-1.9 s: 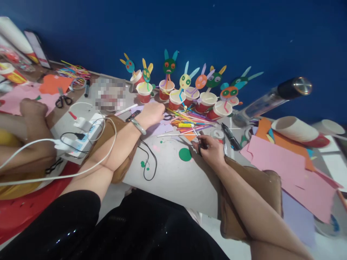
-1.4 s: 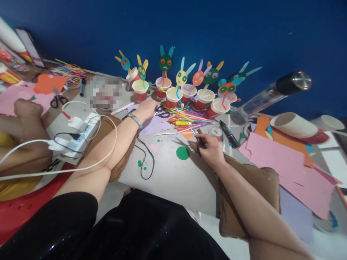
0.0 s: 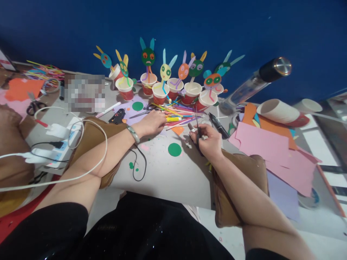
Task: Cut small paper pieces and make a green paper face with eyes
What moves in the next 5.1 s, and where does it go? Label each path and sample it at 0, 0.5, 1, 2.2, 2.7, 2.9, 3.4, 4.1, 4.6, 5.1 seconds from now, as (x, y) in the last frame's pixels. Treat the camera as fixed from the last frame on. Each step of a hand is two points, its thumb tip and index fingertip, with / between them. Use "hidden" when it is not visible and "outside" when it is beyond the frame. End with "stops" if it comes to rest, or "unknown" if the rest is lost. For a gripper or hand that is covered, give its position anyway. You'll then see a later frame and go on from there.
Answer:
white straw: (178, 126) (184, 132) (181, 136) stops
left hand: (162, 125)/(162, 127) (173, 136)/(177, 130) (172, 132)/(172, 131) (178, 133)/(176, 136) (182, 134)/(176, 139) (180, 133)/(176, 137) (178, 134)/(173, 134) (181, 132)/(174, 133) (180, 133)/(178, 131) (182, 132)/(174, 133)
right hand: (191, 132)/(193, 128) (189, 133)/(191, 128) (188, 133)/(190, 129) (182, 139)/(188, 130) stops

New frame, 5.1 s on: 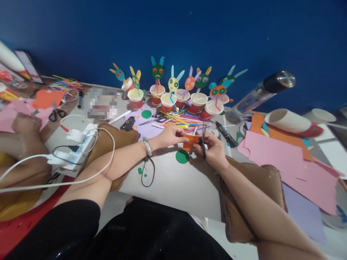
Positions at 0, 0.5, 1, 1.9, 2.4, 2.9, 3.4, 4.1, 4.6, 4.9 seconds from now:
black-handled scissors: (203, 142) (203, 141) (204, 142) (204, 142) (209, 139) (208, 140) (209, 139) (211, 139) (199, 143) (194, 143)
small orange paper piece: (190, 142) (188, 144) (188, 142) (189, 141) (184, 123) (189, 128) (189, 133) (189, 139) (184, 123) (186, 127)
left hand: (190, 140)/(182, 141) (190, 138)/(179, 141) (189, 142)/(181, 141) (187, 142)/(181, 142) (184, 123)/(177, 124) (189, 128)/(182, 129) (188, 135)/(185, 135) (193, 132)/(185, 136) (184, 123)/(182, 125) (185, 126)/(182, 128)
right hand: (190, 147)/(196, 138) (189, 147)/(195, 138) (190, 147)/(195, 138) (189, 146)/(195, 137) (192, 142)/(200, 136) (194, 142)/(198, 135) (194, 141)/(201, 134) (196, 141)/(202, 134) (187, 146)/(192, 141) (183, 149)/(188, 145)

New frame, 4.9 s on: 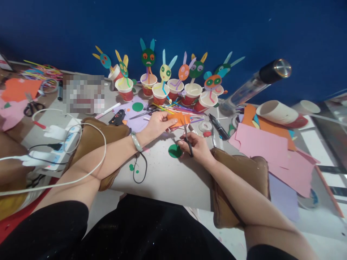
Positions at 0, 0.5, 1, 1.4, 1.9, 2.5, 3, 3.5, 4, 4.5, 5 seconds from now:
black-handled scissors: (187, 137) (187, 137) (187, 137) (187, 136) (188, 136) (203, 132) (206, 132) (200, 143) (208, 136) (209, 134) (204, 134)
small orange paper piece: (178, 120) (178, 122) (178, 122) (178, 121) (177, 121) (183, 132) (187, 131) (184, 132) (187, 133) (188, 133) (187, 137)
left hand: (178, 120)/(175, 122) (178, 122)/(176, 124) (178, 122)/(177, 124) (178, 122)/(176, 124) (179, 122)/(176, 124) (181, 132)/(183, 134) (185, 129)/(182, 131) (179, 133)/(180, 132) (186, 139)/(190, 135) (189, 135)/(184, 137) (187, 137)/(183, 136)
right hand: (175, 144)/(181, 139) (176, 143)/(182, 140) (175, 143)/(182, 140) (175, 143)/(182, 141) (177, 140)/(182, 141) (186, 135)/(194, 128) (190, 134)/(196, 128) (190, 139)/(197, 130) (190, 136)/(200, 128) (189, 136)/(198, 128) (185, 140)/(194, 130)

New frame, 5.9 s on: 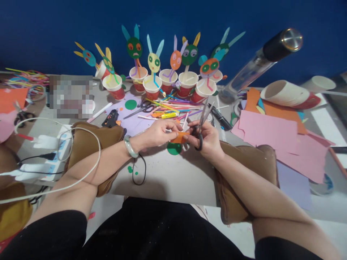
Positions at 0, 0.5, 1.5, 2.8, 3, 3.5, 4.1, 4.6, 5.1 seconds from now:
left hand: (177, 133)/(177, 137) (183, 132)/(178, 137) (185, 133)/(177, 136) (175, 114)/(170, 127) (183, 124)/(177, 120) (180, 127)/(174, 134) (177, 133)/(174, 137) (181, 133)/(176, 137) (176, 135)/(177, 137)

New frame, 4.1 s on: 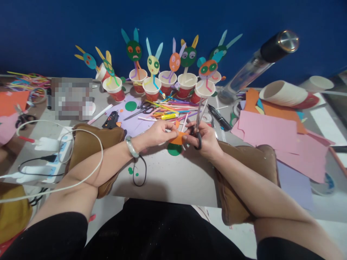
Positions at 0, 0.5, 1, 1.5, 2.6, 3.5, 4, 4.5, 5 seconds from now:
black-handled scissors: (197, 129) (197, 129) (197, 129) (197, 129) (203, 126) (203, 126) (207, 126) (200, 128) (202, 128)
small orange paper piece: (178, 139) (178, 139) (178, 138) (178, 138) (182, 133) (182, 132) (183, 131) (181, 135) (181, 131)
left hand: (177, 133)/(174, 138) (180, 134)/(176, 138) (176, 136)/(177, 137) (176, 135)/(176, 138) (178, 133)/(180, 129) (178, 132)/(189, 128) (176, 129)/(185, 129) (184, 137)/(181, 135) (187, 131)/(179, 138)
right hand: (180, 138)/(186, 126) (180, 138)/(187, 127) (181, 138)/(187, 127) (180, 138)/(187, 127) (183, 134)/(192, 123) (184, 132)/(193, 123) (190, 125)/(196, 121) (182, 136)/(189, 125) (185, 132)/(190, 124)

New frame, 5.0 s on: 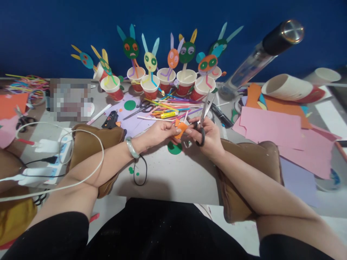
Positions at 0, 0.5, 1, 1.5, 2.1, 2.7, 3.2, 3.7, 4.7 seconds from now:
left hand: (187, 129)/(179, 137) (182, 133)/(178, 135) (181, 132)/(178, 133) (180, 132)/(181, 134) (181, 132)/(184, 135) (177, 122)/(176, 122) (178, 126)/(175, 124) (188, 130)/(178, 131) (187, 128)/(179, 135)
right hand: (185, 130)/(190, 122) (179, 138)/(188, 125) (181, 134)/(193, 122) (182, 133)/(192, 122) (182, 133)/(192, 123) (180, 136)/(190, 123) (184, 132)/(195, 121) (181, 134)/(191, 125) (181, 135)/(191, 123)

